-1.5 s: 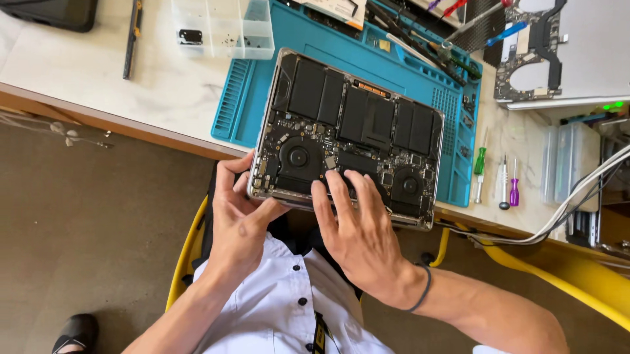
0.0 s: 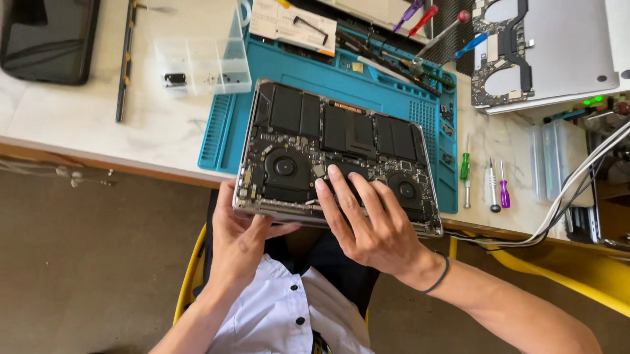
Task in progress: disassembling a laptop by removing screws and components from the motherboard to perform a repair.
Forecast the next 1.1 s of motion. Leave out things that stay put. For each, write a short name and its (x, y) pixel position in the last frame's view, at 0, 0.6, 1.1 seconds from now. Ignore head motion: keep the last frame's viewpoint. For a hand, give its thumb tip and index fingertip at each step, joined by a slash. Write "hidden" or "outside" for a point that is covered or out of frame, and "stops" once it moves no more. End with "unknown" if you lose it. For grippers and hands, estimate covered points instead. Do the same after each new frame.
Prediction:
open laptop with exposed motherboard: (338, 157) (341, 158) (356, 156)
right hand: (333, 204)/(319, 184) (344, 195)/(325, 171) (373, 192)/(353, 171)

